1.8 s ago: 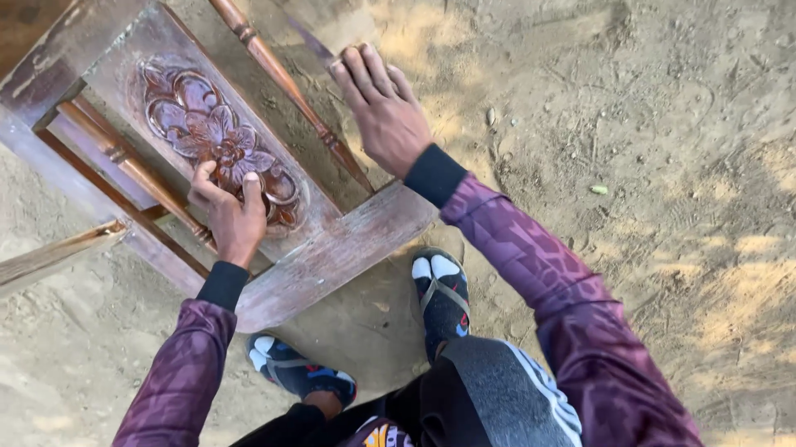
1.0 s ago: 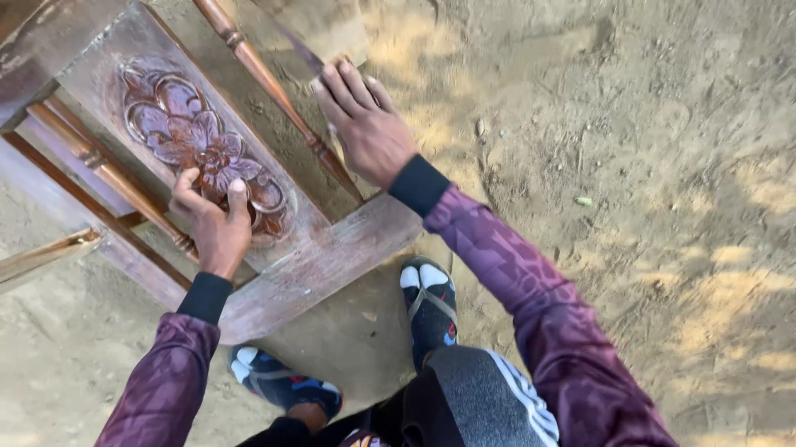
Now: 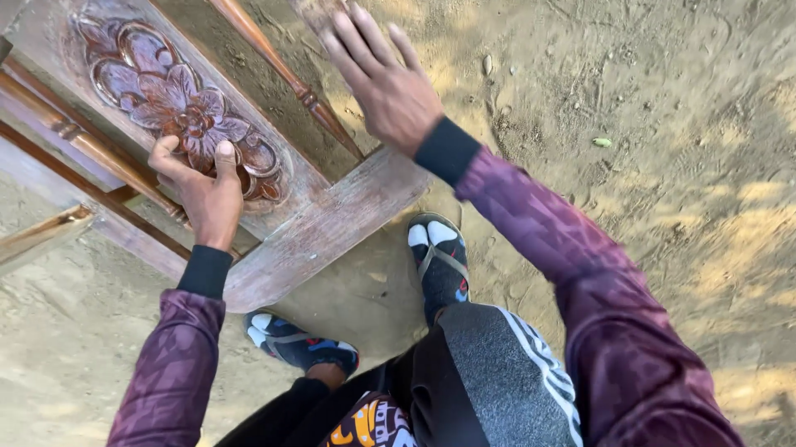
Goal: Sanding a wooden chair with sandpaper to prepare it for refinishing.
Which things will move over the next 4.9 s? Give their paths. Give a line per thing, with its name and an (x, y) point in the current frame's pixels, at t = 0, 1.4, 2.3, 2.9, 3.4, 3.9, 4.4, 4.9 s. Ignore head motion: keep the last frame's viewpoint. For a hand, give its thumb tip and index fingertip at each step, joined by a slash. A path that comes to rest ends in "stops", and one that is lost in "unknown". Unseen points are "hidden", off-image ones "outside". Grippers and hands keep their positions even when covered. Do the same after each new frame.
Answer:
folded maroon sandpaper: hidden hidden (401, 113) (326, 27) (361, 74) (393, 117) (376, 87) (358, 57)
right hand: (358, 82)/(328, 36) (390, 133)/(365, 86) (411, 146)/(383, 108) (347, 68)/(314, 24) (371, 122)/(346, 78) (394, 157)/(380, 116) (386, 138)/(373, 97) (359, 94)/(349, 47)

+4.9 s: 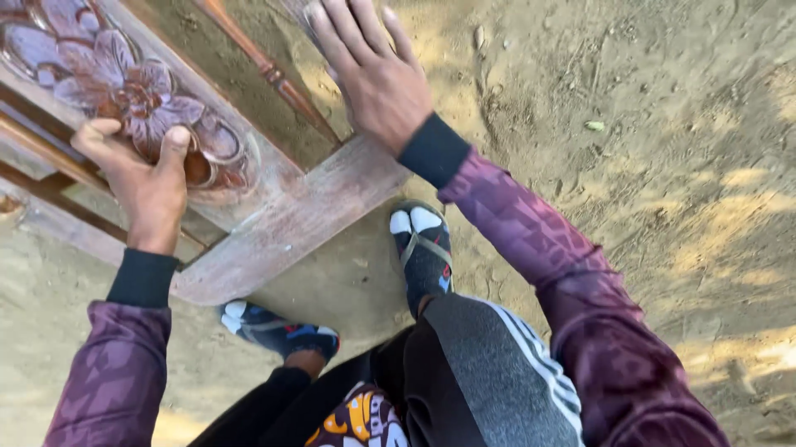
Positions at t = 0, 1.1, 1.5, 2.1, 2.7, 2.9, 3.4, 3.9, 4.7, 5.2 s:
folded maroon sandpaper: (328, 22) (383, 91) (390, 99) hidden hidden hidden hidden (308, 5) (312, 7) (315, 8)
left hand: (175, 132)/(116, 125) (175, 124)/(109, 125) (175, 129)/(109, 125) (178, 127)/(106, 123) (169, 130)/(99, 129) (168, 128)/(104, 129) (170, 127)/(100, 130) (171, 129)/(106, 131) (168, 128)/(107, 129) (159, 122)/(99, 121)
right hand: (331, 68)/(316, 11) (383, 137)/(367, 90) (389, 144)/(374, 95) (368, 102)/(336, 48) (315, 48)/outside (361, 96)/(326, 50) (326, 53)/outside (306, 68)/(291, 7) (376, 141)/(362, 93) (335, 61)/(303, 7)

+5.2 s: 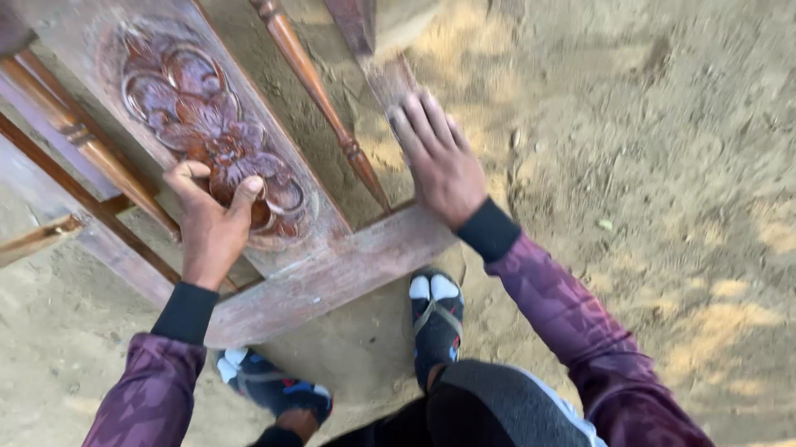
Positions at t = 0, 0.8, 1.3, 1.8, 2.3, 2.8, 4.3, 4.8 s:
folded maroon sandpaper: (410, 117) (579, 221) (530, 406) (356, 207) (433, 103) (423, 85) (405, 82) (402, 92)
left hand: (254, 179)/(204, 170) (366, 164)/(374, 122) (338, 175)/(331, 125) (312, 176)/(309, 113) (406, 134)/(383, 102) (409, 101)/(384, 100) (389, 65)/(361, 92) (387, 72)/(368, 97)
right hand: (415, 157)/(401, 115) (578, 229)/(590, 217) (521, 412)/(530, 407) (388, 226)/(354, 202) (445, 127)/(405, 113) (454, 95)/(448, 50) (406, 57)/(427, 73) (404, 69)/(420, 78)

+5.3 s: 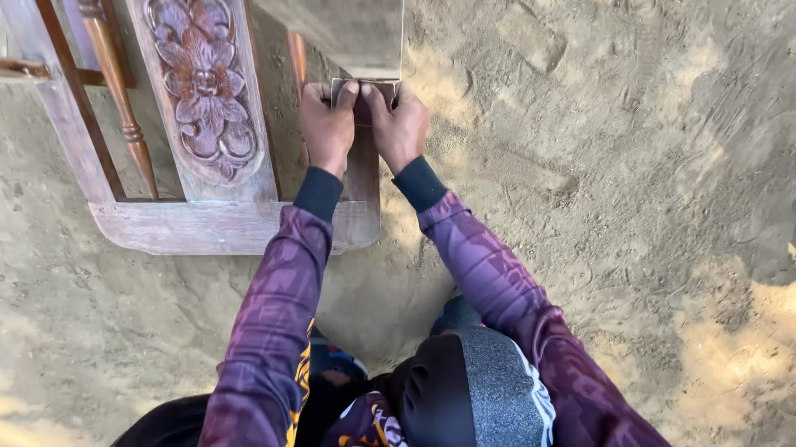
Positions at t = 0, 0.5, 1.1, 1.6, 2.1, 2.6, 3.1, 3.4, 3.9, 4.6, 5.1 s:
folded maroon sandpaper: (363, 101) (360, 111) (360, 116) (361, 131) (356, 99) (359, 147) (364, 152) (367, 148) (351, 126) (353, 128) (355, 140)
left hand: (352, 94)/(330, 101) (350, 101)/(326, 108) (353, 107)/(316, 99) (349, 112)/(321, 103) (344, 98)/(328, 107) (346, 133)/(344, 138) (352, 139)/(337, 141) (353, 139)/(338, 144) (338, 119)/(328, 112) (336, 123)/(332, 121) (337, 134)/(330, 126)
right hand: (367, 96)/(380, 109) (366, 101)/(376, 112) (364, 107)/(374, 116) (364, 111)/(372, 112) (360, 100)/(373, 112) (361, 132)/(373, 144) (369, 142)/(374, 147) (372, 152)/(389, 140) (361, 171)/(349, 124) (340, 180)/(348, 127) (337, 186)/(347, 134)

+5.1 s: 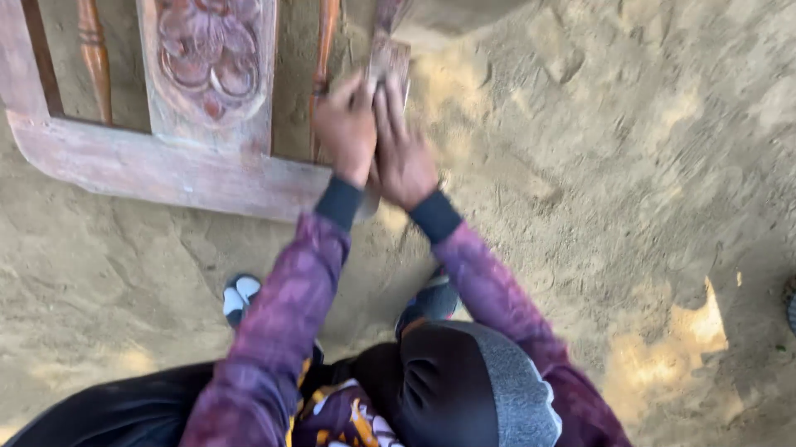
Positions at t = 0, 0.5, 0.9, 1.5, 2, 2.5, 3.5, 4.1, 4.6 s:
folded maroon sandpaper: (386, 97) (389, 70) (383, 86) (386, 67) (390, 99) (398, 117) (381, 98) (380, 58) (380, 111)
left hand: (367, 85)/(359, 74) (371, 68)/(354, 48) (366, 75)/(360, 69) (368, 67)/(360, 61) (377, 83)/(361, 73) (383, 97)/(349, 65) (367, 81)/(358, 71) (359, 65)/(349, 61) (371, 102)/(359, 85)
right hand: (354, 144)/(379, 88) (365, 124)/(385, 71) (363, 133)/(380, 78) (356, 128)/(380, 72) (363, 145)/(388, 87) (377, 158)/(397, 101) (362, 140)/(381, 87) (354, 121)/(379, 63) (362, 152)/(379, 105)

